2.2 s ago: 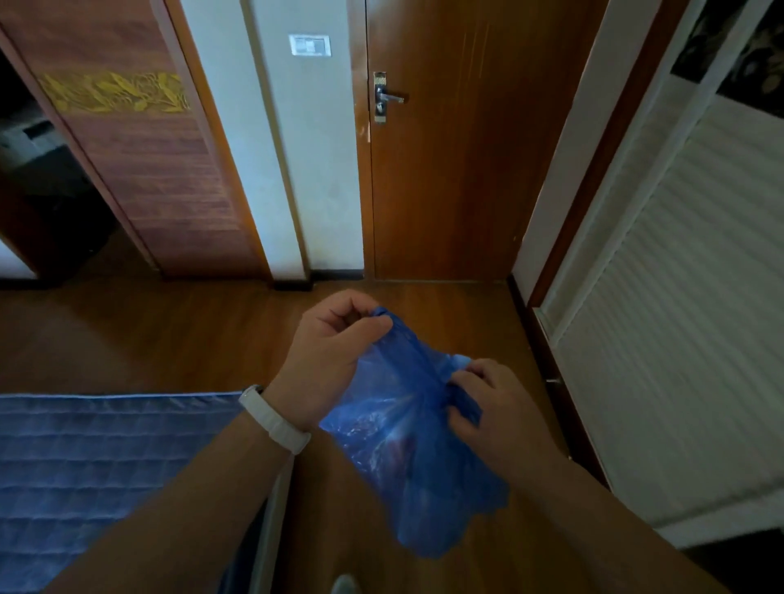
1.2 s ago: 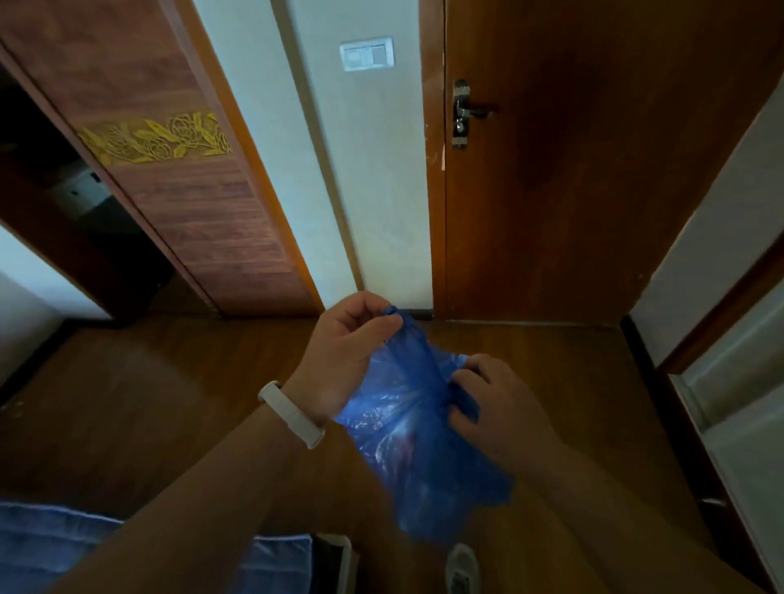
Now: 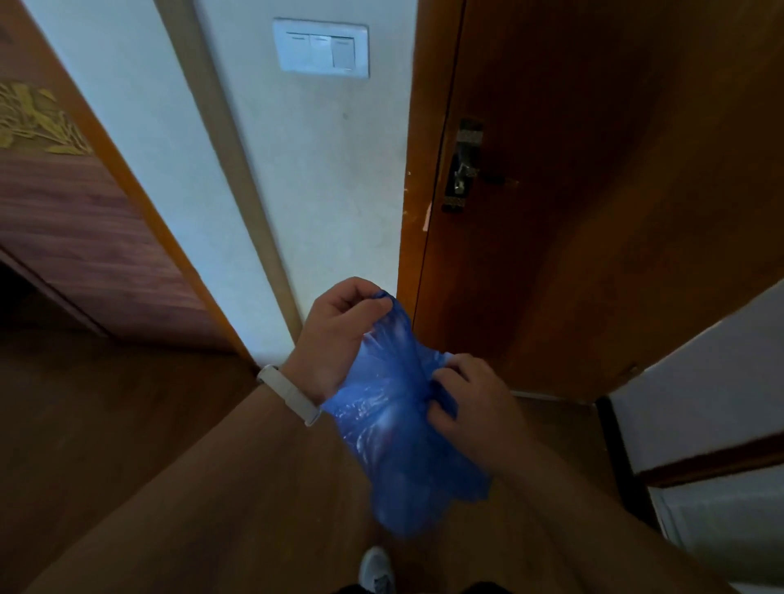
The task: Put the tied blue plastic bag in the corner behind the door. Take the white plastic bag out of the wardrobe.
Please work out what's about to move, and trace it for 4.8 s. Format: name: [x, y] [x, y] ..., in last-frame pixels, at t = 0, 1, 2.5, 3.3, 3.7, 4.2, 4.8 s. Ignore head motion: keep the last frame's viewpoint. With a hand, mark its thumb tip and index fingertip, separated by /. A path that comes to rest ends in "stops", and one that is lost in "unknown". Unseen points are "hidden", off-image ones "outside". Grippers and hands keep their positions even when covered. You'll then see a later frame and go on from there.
tied blue plastic bag: [402, 419] [354, 305] [354, 377] [347, 378] [347, 378] hidden hidden
left hand: [387, 304]/[392, 303] [330, 246]/[327, 242] [343, 368]/[341, 368] [336, 340]/[327, 324] [318, 317]/[312, 295] [359, 311]/[362, 288] [712, 539]/[725, 472]
right hand: [428, 402]/[431, 384] [364, 300]/[361, 292] [365, 377]/[367, 373] [357, 329]/[359, 320] [350, 312]/[356, 301] [388, 324]/[402, 303] outside

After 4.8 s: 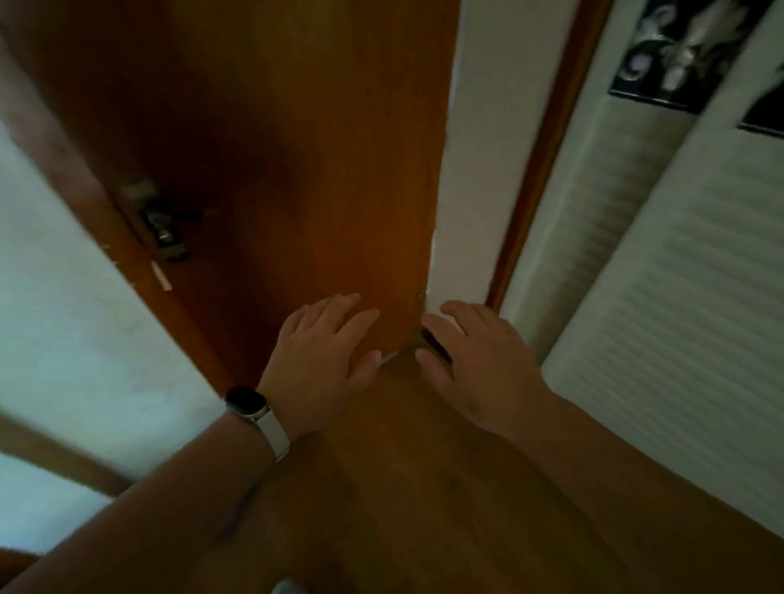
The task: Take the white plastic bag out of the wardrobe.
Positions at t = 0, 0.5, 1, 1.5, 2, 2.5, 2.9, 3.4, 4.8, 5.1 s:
left hand: [378, 352]/[374, 312] [701, 353]/[702, 317] outside outside unknown
right hand: [420, 347]/[427, 320] [762, 386]/[775, 367] outside outside unknown

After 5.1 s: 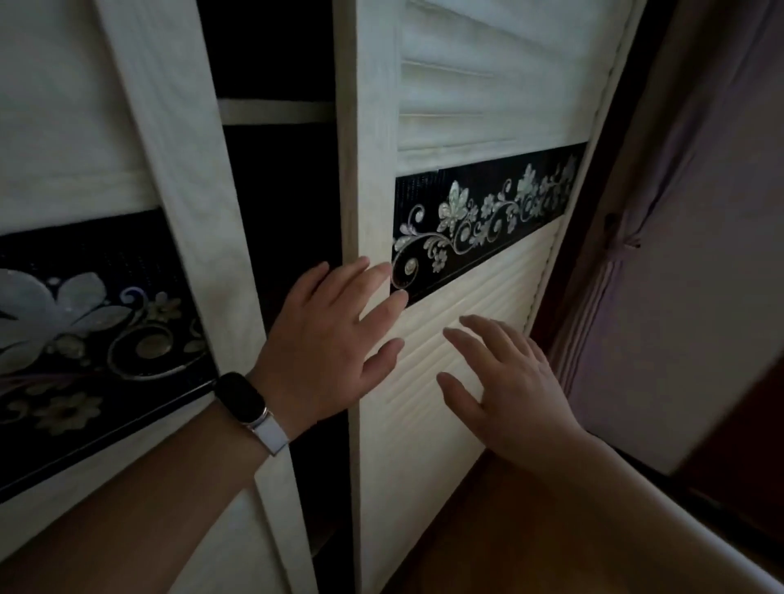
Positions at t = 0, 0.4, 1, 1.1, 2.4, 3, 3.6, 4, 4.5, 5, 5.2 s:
white sliding wardrobe door with black floral band: [484, 229] [484, 229] [457, 231] [461, 227] [542, 198] [553, 192] [477, 305] stops
left hand: [395, 334]/[391, 291] [378, 233]/[377, 194] [377, 224]/[387, 177] [384, 219]/[393, 175] [487, 192]/[495, 161] [488, 209]/[497, 178] [416, 295]/[407, 279] [368, 348]/[353, 333] [319, 349]/[295, 325] [292, 352]/[260, 353] [290, 354]/[272, 363]
right hand: [439, 376]/[445, 330] [407, 272]/[407, 233] [398, 259]/[403, 213] [403, 258]/[409, 212] [484, 222]/[492, 188] [494, 226]/[497, 194] [487, 268]/[478, 244] [427, 330]/[418, 306] [373, 326]/[368, 305] [349, 321]/[350, 315] [347, 323]/[355, 325]

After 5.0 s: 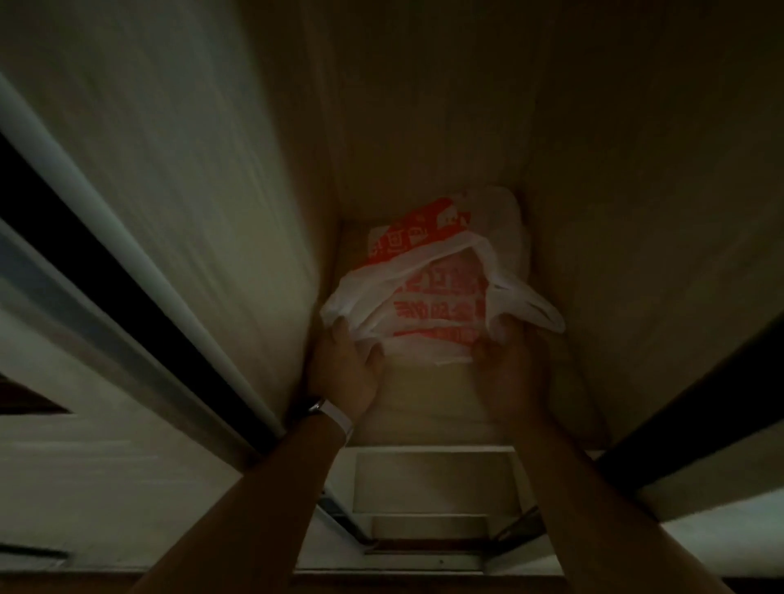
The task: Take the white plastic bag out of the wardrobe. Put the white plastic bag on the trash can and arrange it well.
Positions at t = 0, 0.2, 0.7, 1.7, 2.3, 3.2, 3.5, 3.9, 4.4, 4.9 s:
white plastic bag with red print: [435, 279] [440, 280] [434, 312] outside hidden hidden hidden hidden hidden hidden
left hand: [380, 345]/[349, 325] [380, 344]/[359, 343] [385, 367]/[363, 383] outside unknown
right hand: [478, 344]/[491, 333] [477, 344]/[488, 353] [479, 371]/[497, 395] outside unknown

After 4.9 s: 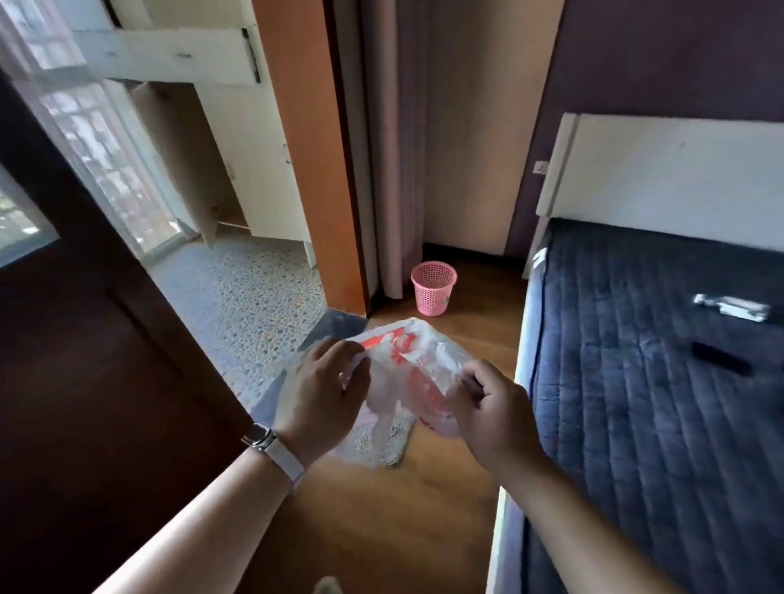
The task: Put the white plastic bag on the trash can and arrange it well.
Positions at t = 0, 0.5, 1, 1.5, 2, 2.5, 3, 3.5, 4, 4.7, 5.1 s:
white plastic bag with red print: [402, 377] [402, 259] [444, 213] [518, 174] [518, 164] [487, 129] [440, 136] [440, 149] [442, 170] [435, 239] [435, 246]
left hand: [362, 359]/[364, 359] [382, 250]/[385, 256] [429, 207]/[430, 210] [505, 174]/[504, 178] [503, 160]/[503, 163] [474, 130]/[474, 132] [430, 136]/[430, 137] [434, 149]/[432, 152] [438, 171]/[437, 172] [431, 240]/[431, 241] [429, 247]/[429, 247]
right hand: [455, 379]/[466, 395] [433, 254]/[439, 263] [469, 205]/[473, 214] [541, 170]/[547, 179] [535, 156]/[538, 162] [501, 129]/[504, 130] [451, 129]/[453, 132] [445, 143]/[445, 147] [447, 166]/[449, 166] [441, 234]/[445, 235] [442, 243]/[446, 243]

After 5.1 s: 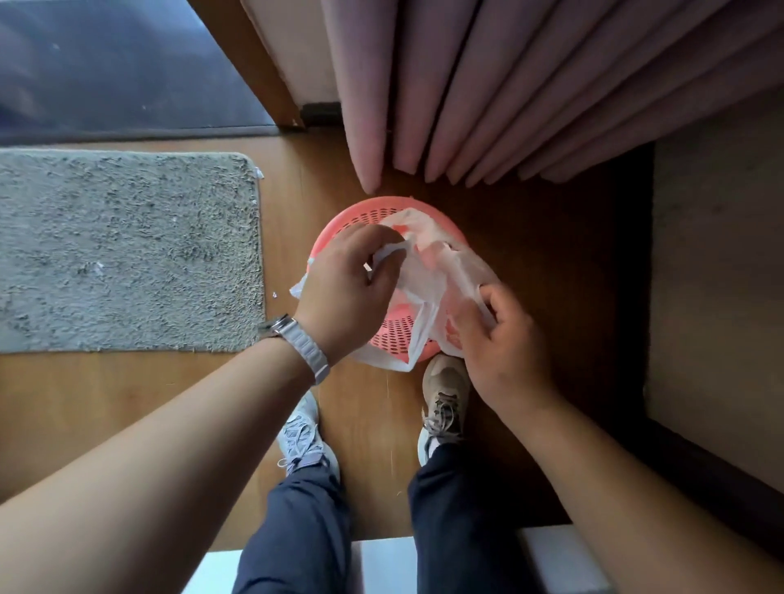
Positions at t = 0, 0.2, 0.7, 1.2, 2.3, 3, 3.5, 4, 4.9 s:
white plastic bag with red print: [423, 276] [420, 282] [402, 299] [394, 298] [388, 308] [384, 325] [375, 299] [385, 284] [390, 316]
left hand: [393, 250]/[399, 247] [386, 273]/[391, 267] [380, 349]/[354, 328] [365, 339]/[358, 366] [294, 311]/[279, 322] [371, 340]/[359, 319] [348, 320]/[334, 251] [355, 277]/[342, 226] [335, 268]/[325, 266]
right hand: [463, 300]/[473, 317] [474, 296]/[480, 309] [454, 314]/[468, 327] [448, 323]/[461, 338] [467, 308]/[475, 325] [416, 336]/[411, 323] [390, 270]/[394, 226] [409, 244]/[410, 198] [425, 244]/[445, 246]

